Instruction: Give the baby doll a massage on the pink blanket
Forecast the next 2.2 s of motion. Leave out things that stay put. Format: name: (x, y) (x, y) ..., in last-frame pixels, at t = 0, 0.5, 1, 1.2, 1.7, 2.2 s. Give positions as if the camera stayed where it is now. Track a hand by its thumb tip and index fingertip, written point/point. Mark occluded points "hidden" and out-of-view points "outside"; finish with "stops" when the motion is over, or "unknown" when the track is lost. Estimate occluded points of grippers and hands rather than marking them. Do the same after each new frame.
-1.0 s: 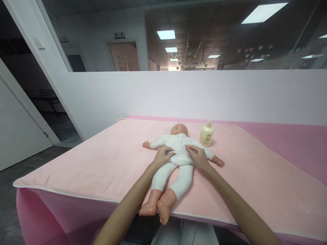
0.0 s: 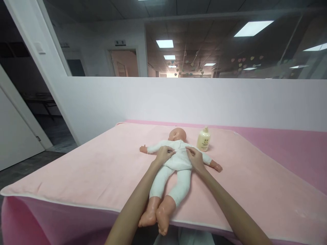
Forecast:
left hand: (176, 152)/(176, 152) (177, 149)/(177, 150) (174, 146)/(174, 145) (173, 146)/(174, 145) (172, 147)/(174, 145) (169, 147)/(173, 144)
right hand: (186, 150)/(184, 149) (183, 151)/(181, 152) (182, 151)/(181, 153) (182, 150)/(181, 149) (182, 146)/(183, 148) (178, 132)/(186, 134)

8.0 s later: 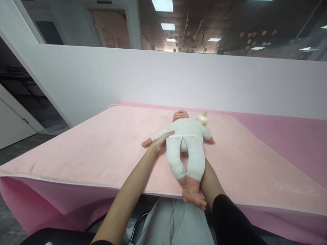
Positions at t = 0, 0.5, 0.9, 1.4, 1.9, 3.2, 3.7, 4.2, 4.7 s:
baby doll with white cloth body: (185, 134) (186, 139) (187, 145) (185, 149) stops
left hand: (175, 133)/(178, 138) (177, 140)/(177, 143) (178, 151)/(174, 148) (174, 135)/(171, 142) (174, 134)/(174, 134) (179, 119)/(178, 116) (177, 119)/(177, 117) (177, 120)/(175, 119) (184, 129)/(177, 119)

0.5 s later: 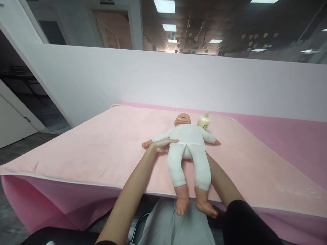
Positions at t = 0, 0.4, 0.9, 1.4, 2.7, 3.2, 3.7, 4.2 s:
baby doll with white cloth body: (187, 140) (188, 146) (187, 149) stops
left hand: (179, 141)/(178, 144) (180, 152)/(175, 149) (175, 136)/(172, 143) (175, 135)/(175, 135) (180, 120)/(179, 117) (179, 120)/(178, 118) (178, 121)/(177, 119) (185, 130)/(179, 120)

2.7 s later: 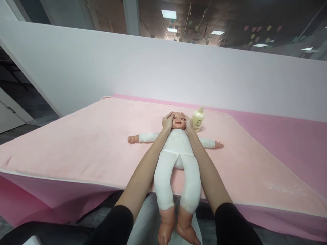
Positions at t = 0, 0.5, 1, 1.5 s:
left hand: (174, 114)/(173, 111) (172, 114)/(172, 113) (171, 116)/(170, 114) (178, 125)/(172, 114)
right hand: (182, 115)/(181, 112) (181, 114)/(181, 113) (182, 116)/(181, 112) (178, 125)/(185, 115)

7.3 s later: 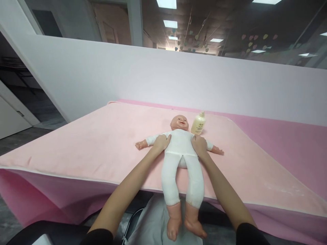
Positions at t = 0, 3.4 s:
left hand: (171, 135)/(169, 142) (135, 128)/(125, 128)
right hand: (195, 138)/(194, 140) (226, 136)/(229, 134)

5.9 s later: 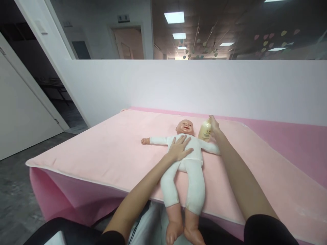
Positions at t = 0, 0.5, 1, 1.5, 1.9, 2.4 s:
left hand: (193, 150)/(190, 139) (171, 141)/(175, 137) (172, 140)/(172, 132) (193, 155)/(197, 152) (178, 139)/(180, 136) (178, 136)/(179, 145)
right hand: (209, 116)/(207, 121) (174, 150)/(171, 146) (187, 141)/(193, 137) (196, 140)/(193, 140) (183, 153)/(176, 154) (191, 140)/(192, 137)

